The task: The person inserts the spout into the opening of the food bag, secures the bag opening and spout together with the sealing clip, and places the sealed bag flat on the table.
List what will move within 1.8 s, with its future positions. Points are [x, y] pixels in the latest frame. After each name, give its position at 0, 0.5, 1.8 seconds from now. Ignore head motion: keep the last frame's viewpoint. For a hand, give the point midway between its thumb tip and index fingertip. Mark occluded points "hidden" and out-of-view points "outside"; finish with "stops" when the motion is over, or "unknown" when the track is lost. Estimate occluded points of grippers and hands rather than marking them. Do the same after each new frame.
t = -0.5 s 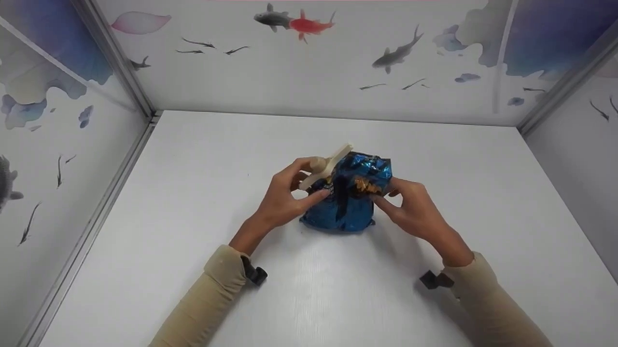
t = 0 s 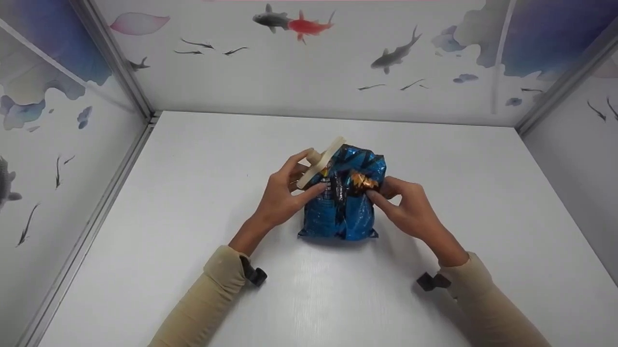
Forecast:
left hand: [324, 170] [319, 169] [314, 181]

